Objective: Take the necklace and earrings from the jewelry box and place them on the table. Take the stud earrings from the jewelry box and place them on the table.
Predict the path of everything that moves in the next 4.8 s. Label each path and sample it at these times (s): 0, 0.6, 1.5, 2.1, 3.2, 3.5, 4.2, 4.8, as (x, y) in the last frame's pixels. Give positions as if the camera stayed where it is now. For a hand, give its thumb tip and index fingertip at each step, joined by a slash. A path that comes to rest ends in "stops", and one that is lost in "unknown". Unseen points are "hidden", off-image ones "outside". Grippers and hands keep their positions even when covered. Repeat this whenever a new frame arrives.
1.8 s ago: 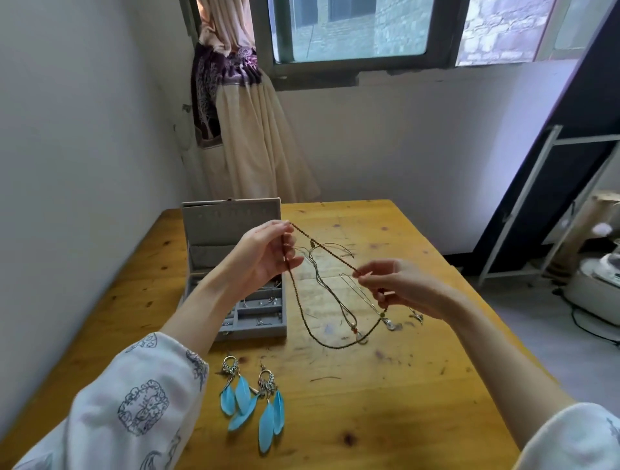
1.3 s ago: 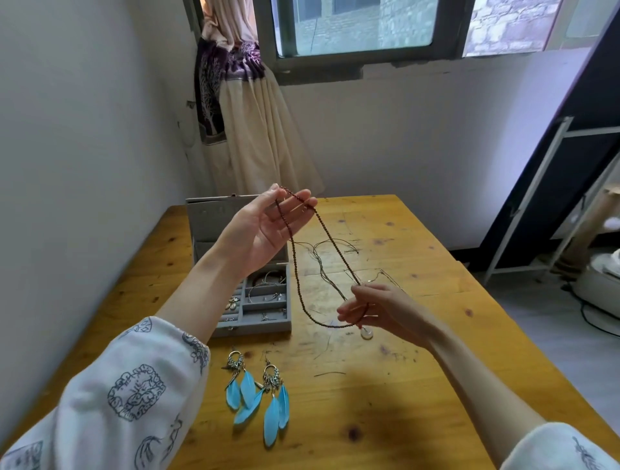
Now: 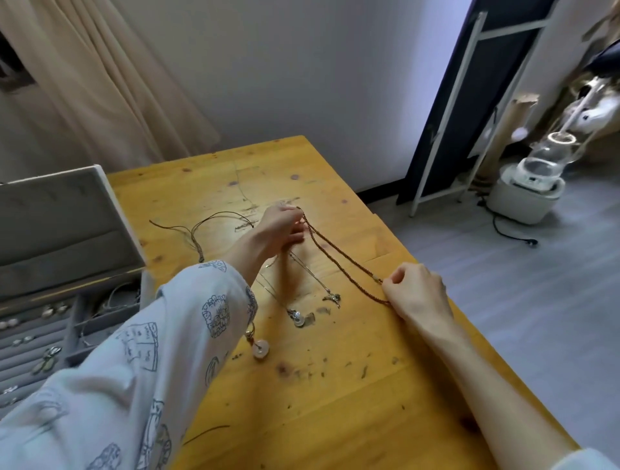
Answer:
red beaded necklace: (341, 262) (313, 239) stops
gold ball earring: hidden hidden (37, 316) (37, 316) (43, 314) (44, 314) outside outside
gold ball earring: hidden hidden (47, 314) (47, 314) (59, 309) (43, 333) outside outside
left hand: (302, 221)/(302, 216) (238, 250)/(250, 244) outside outside (5, 333)/(7, 331) outside outside outside
right hand: (392, 275)/(389, 285) (312, 271)/(318, 269) (59, 348)/(83, 317) (72, 348)/(72, 316) (43, 313)/(45, 297) (42, 313)/(48, 297) outside outside

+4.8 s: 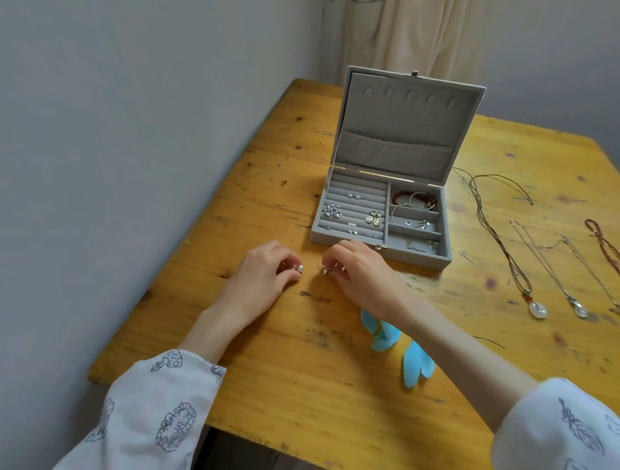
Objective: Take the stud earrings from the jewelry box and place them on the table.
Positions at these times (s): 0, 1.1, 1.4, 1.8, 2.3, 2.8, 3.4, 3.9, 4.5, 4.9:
pearl earring: (299, 268) (303, 250) (299, 248) (296, 247) (296, 247) (294, 248) (304, 240) stops
pearl earring: (294, 267) (292, 252) (292, 248) (289, 250) (286, 252) (293, 248) (297, 245) stops
gold ball earring: (325, 269) (332, 257) (333, 256) (333, 264) (333, 264) hidden hidden (339, 263) stops
left hand: (300, 269)/(302, 262) (309, 249)/(313, 239) (305, 248)/(309, 241) (291, 227)/(297, 216) (281, 251)/(291, 231) (293, 246)/(294, 238) (287, 241)/(294, 220) (341, 259)/(339, 250) (338, 261)/(336, 255) (340, 264)/(335, 259)
right hand: (330, 265)/(325, 261) (335, 253)/(333, 247) (337, 253)/(333, 242) (349, 253)/(340, 247) (336, 248)/(335, 249) (298, 239)/(298, 240) (309, 234)/(312, 236) (352, 251)/(348, 243) (353, 260)/(349, 258) (347, 260)/(354, 258)

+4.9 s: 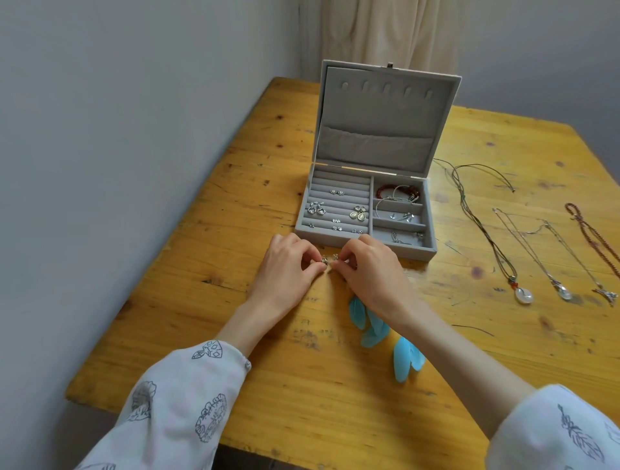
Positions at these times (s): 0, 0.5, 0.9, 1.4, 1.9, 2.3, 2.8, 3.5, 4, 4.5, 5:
pearl earring: (287, 238) (287, 238) (287, 238) (287, 238) (287, 238) (287, 238) (290, 235) (276, 242) (292, 249) (292, 249) (297, 248)
pearl earring: (281, 244) (281, 244) (281, 244) (281, 244) (281, 244) (281, 244) (287, 247) (295, 252) (303, 251) (309, 250) (340, 238)
left hand: (326, 260)/(321, 256) (324, 255)/(329, 245) (323, 252)/(332, 241) (329, 255)/(336, 245) (325, 254)/(330, 241) (279, 230)/(286, 218) (299, 241)/(293, 221) (283, 242)/(289, 231) (287, 239)/(296, 230) (302, 248)/(302, 238) (333, 264)/(324, 251)
right hand: (332, 256)/(340, 254) (341, 252)/(345, 249) (341, 253)/(344, 250) (341, 254)/(339, 249) (337, 251)/(336, 247) (344, 253)/(343, 248) (337, 238)/(335, 240) (290, 243)/(286, 237) (299, 242)/(306, 239) (309, 239)/(308, 237) (344, 233)/(337, 230)

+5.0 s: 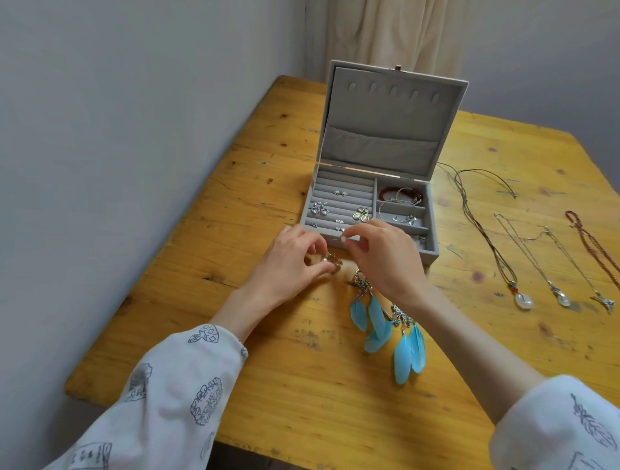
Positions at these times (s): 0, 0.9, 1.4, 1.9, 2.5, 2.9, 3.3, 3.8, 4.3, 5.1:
pearl earring: (303, 248) (307, 246) (307, 250) (307, 260) stops
pearl earring: (343, 239) (309, 249) (315, 250) stops
small crystal stud earring: (336, 192) (336, 192) (336, 192) (336, 192) (336, 192) (341, 193) (327, 192) (282, 278) (280, 285) (280, 291)
small crystal stud earring: (344, 193) (344, 193) (344, 193) (344, 193) (344, 193) (345, 193) (340, 197) (296, 288) (284, 286) (286, 293)
left hand: (336, 265)/(327, 252) (301, 241)/(303, 235) (302, 238)/(304, 233) (316, 201)/(322, 197) (336, 179)/(342, 173) (342, 189)/(341, 185) (329, 187)/(332, 183) (282, 277)/(286, 274) (278, 280)/(287, 270) (289, 234)/(297, 225)
right hand: (347, 234)/(341, 231) (308, 240)/(304, 235) (318, 230)/(311, 227) (369, 212)/(363, 201) (361, 183)/(356, 182) (345, 187)/(344, 188) (339, 190)/(339, 192) (298, 285)/(294, 285) (283, 282)/(281, 277) (331, 239)/(329, 240)

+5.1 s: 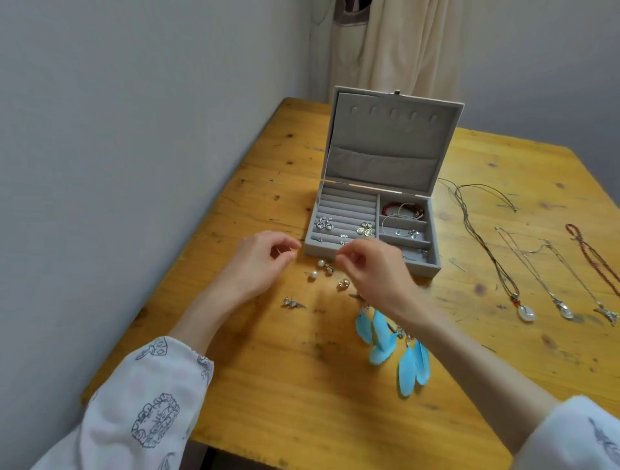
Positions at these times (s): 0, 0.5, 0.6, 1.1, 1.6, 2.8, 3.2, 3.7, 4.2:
cream teardrop earring: (361, 229) (361, 229) (361, 229) (364, 222) (326, 290) (330, 313) stops
cream teardrop earring: (368, 230) (368, 230) (369, 227) (373, 223) (357, 303) (339, 314) stops
left hand: (297, 248)/(304, 239) (352, 208)/(359, 199) (363, 210)/(369, 200) (364, 213)/(364, 214) (328, 279)/(337, 280) (337, 295)/(338, 294) (322, 252)/(328, 249) (325, 207)/(323, 203) (321, 204)/(324, 204)
right hand: (337, 253)/(334, 254) (374, 217)/(368, 217) (374, 218)/(366, 218) (371, 215)/(371, 218) (360, 295)/(357, 296) (341, 297)/(336, 295) (352, 261)/(345, 264) (335, 208)/(330, 208) (334, 212)/(330, 213)

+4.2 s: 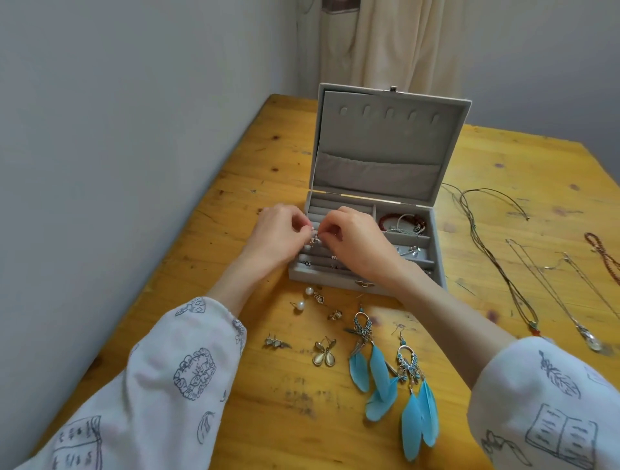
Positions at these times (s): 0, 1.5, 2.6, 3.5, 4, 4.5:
silver crystal drop earring: (310, 241) (246, 415) (250, 405) stops
silver crystal drop earring: (318, 238) (271, 420) (267, 411) stops
tiny silver stud earring: (333, 259) (333, 259) (333, 259) (333, 259) (333, 261) (326, 309)
tiny silver stud earring: (338, 259) (338, 259) (338, 259) (338, 259) (337, 261) (341, 305)
left hand: (308, 222)/(312, 220) (250, 393)/(263, 374) (276, 310)/(286, 296) (334, 254)/(341, 243) (336, 255)/(336, 259) (324, 300)/(325, 302)
right hand: (323, 230)/(319, 231) (278, 396)/(261, 397) (348, 278)/(342, 278) (341, 260)/(331, 251) (332, 252)/(335, 258) (336, 294)/(339, 304)

